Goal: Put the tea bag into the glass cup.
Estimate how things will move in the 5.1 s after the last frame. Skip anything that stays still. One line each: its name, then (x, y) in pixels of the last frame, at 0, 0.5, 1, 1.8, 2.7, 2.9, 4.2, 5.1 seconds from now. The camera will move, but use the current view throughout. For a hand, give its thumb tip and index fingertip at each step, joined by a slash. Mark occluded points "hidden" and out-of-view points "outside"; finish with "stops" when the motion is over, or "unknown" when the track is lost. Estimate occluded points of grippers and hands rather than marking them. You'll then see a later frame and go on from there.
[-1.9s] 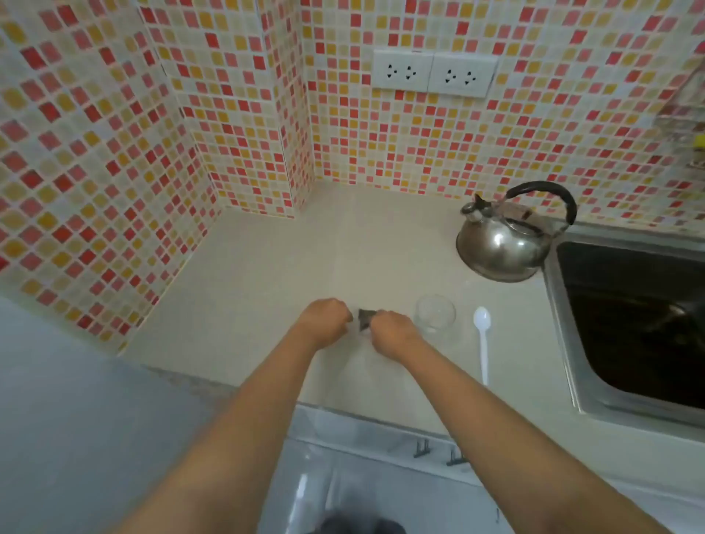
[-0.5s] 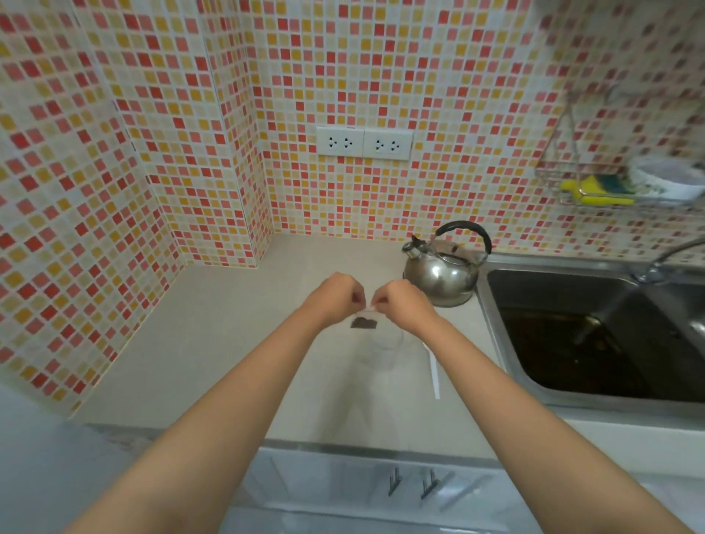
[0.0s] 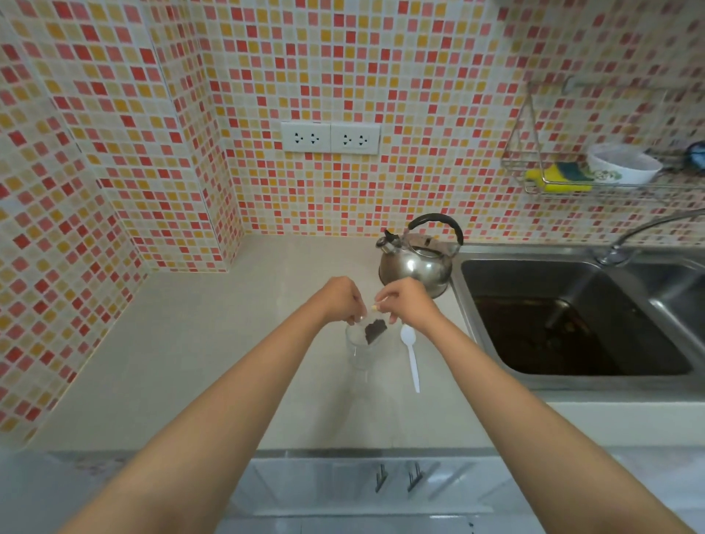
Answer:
small clear plastic tea bag: (373, 326) (364, 326) (363, 326) (368, 320) (371, 311) (369, 310) (347, 305) (358, 320)
white plastic spoon: (412, 355) (412, 355) (412, 355) (412, 355) (412, 355) (412, 355) (414, 334) (397, 323)
left hand: (359, 312)/(359, 312) (366, 320)/(367, 321) (365, 317)/(366, 315) (365, 311)/(362, 310) (376, 313)/(378, 295) (379, 324)/(375, 296) (359, 308)/(354, 288) (359, 329)/(363, 305)
right hand: (377, 307)/(378, 306) (374, 307)/(372, 318) (384, 308)/(376, 318) (376, 308)/(380, 319) (378, 298)/(382, 311) (377, 298)/(383, 309) (421, 344)/(418, 344) (415, 330)/(407, 328)

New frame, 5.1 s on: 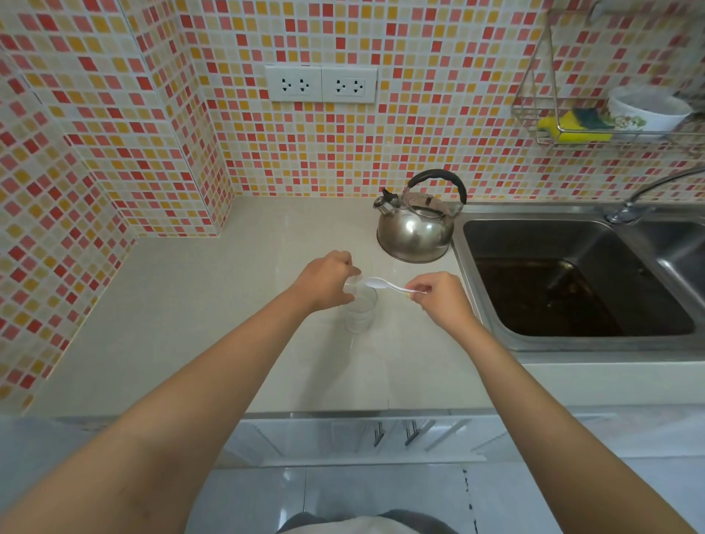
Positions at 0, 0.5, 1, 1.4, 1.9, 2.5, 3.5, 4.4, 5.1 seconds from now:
small clear plastic tea bag: (354, 284) (361, 295) (364, 300) (364, 300) (364, 299) (355, 280) (349, 281) (359, 267) (366, 268)
white plastic spoon: (394, 287) (394, 293) (396, 295) (397, 296) (398, 295) (413, 291) (410, 323) stops
left hand: (354, 293)/(358, 269) (347, 290)/(352, 285) (348, 281)/(356, 283) (352, 282)/(359, 285) (346, 281)/(357, 280) (357, 291)/(361, 263) (358, 296)/(350, 270) (354, 266)/(350, 259) (360, 255)/(361, 258)
right hand: (413, 294)/(405, 292) (416, 295)/(407, 293) (418, 296)/(408, 291) (420, 296)/(409, 290) (422, 295)/(411, 289) (431, 301)/(424, 301) (409, 335)/(420, 333) (376, 267)/(374, 269) (374, 256)/(372, 258)

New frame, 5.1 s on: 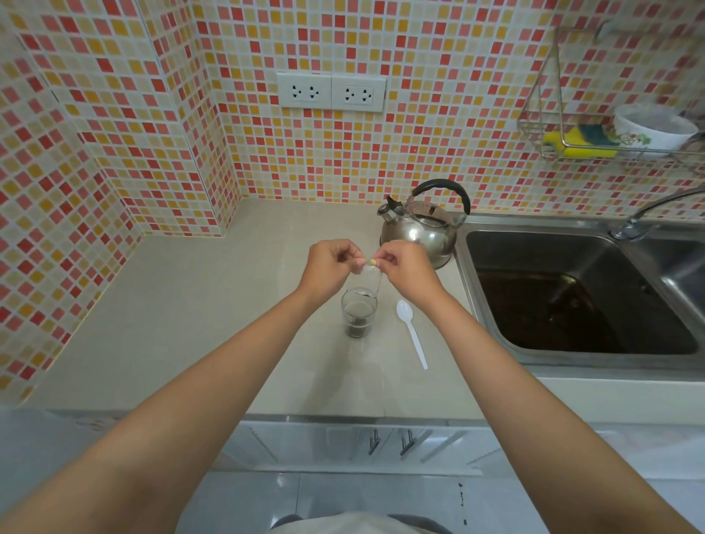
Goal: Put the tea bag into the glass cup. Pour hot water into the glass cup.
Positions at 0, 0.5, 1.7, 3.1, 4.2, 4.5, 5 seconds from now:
small clear plastic tea bag: (367, 274) (359, 275) (299, 328) (307, 330) stops
steel kettle with black handle: (420, 231) (420, 231) (420, 231) (420, 231) (421, 233) (432, 235) (440, 270)
left hand: (362, 261)/(362, 263) (363, 263)/(359, 252) (289, 327)/(287, 327) (379, 226)/(376, 215) (388, 202)/(388, 199) (391, 202)/(391, 196) (391, 237)/(392, 229)
right hand: (376, 262)/(374, 264) (375, 260)/(372, 265) (320, 332)/(313, 326) (420, 236)/(439, 212) (423, 197)/(424, 187) (427, 193)/(427, 183) (425, 222)/(423, 206)

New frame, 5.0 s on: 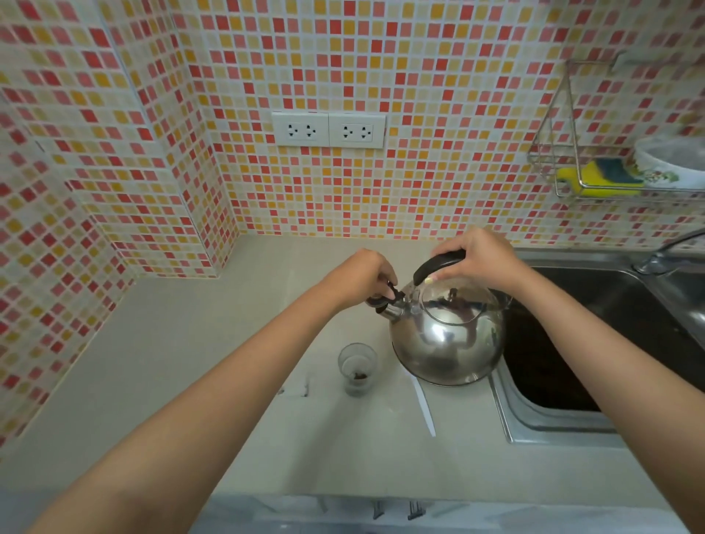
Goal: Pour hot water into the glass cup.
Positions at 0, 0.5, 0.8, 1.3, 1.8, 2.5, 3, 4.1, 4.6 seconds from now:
steel kettle with black handle: (447, 328) (449, 365) (451, 369) (452, 373) (456, 375) (460, 375) (460, 375) (431, 305) (422, 279)
left hand: (392, 293)/(393, 281) (384, 332)/(387, 318) (383, 336)/(387, 323) (383, 343)/(387, 328) (384, 344)/(388, 330) (387, 345)/(391, 329) (386, 343)/(390, 327) (383, 269)/(383, 261) (383, 252)/(381, 246)
right hand: (428, 279)/(426, 259) (414, 317)/(413, 300) (413, 322)/(414, 308) (411, 327)/(412, 311) (411, 327)/(414, 316) (416, 327)/(416, 314) (414, 326)/(415, 313) (427, 260)/(426, 244) (422, 246)/(420, 233)

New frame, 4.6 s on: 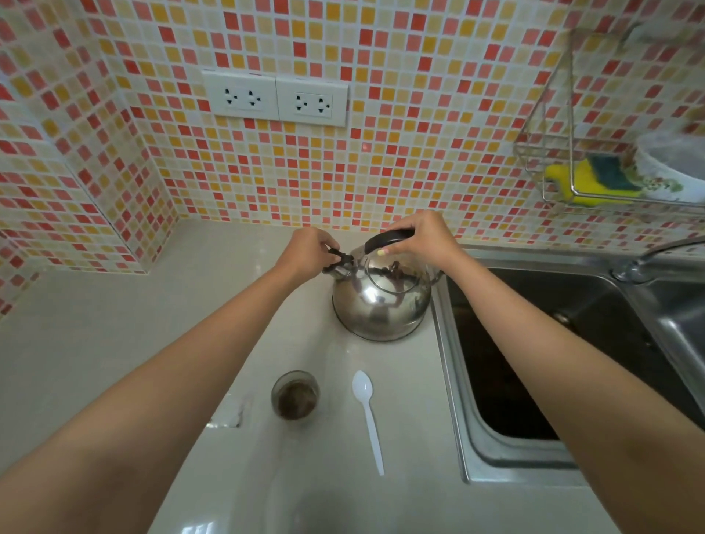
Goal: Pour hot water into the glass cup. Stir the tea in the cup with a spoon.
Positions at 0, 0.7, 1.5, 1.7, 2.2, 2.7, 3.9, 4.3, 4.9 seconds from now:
white plastic spoon: (369, 416) (369, 416) (369, 416) (369, 416) (368, 409) (353, 370) (316, 391) (304, 395) (302, 392)
left hand: (337, 257)/(336, 249) (346, 249)/(345, 241) (298, 374)/(294, 337) (299, 433)/(301, 363) (298, 433)/(296, 373) stops
right hand: (382, 255)/(381, 237) (394, 247)/(393, 232) (376, 318)/(381, 298) (366, 383)/(380, 370) (370, 438)/(379, 442) (369, 371)/(371, 370) (317, 377)/(313, 391) (305, 382)/(302, 393) (305, 375)/(303, 384)

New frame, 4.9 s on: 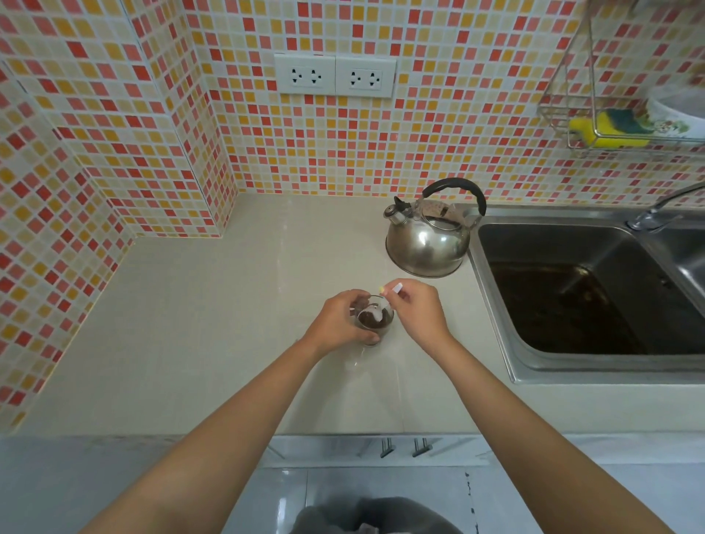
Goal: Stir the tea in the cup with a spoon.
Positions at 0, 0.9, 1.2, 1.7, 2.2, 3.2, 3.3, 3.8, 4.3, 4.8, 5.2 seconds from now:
right hand: (385, 290)/(383, 299) (388, 296)/(387, 306) (387, 294)/(386, 305) (391, 286)/(386, 296) (386, 296)/(385, 309) (401, 289)/(394, 300) (405, 285)/(396, 293) (388, 299)/(384, 309) (389, 296)/(388, 307) (381, 301)/(378, 309) (382, 298)/(381, 308)

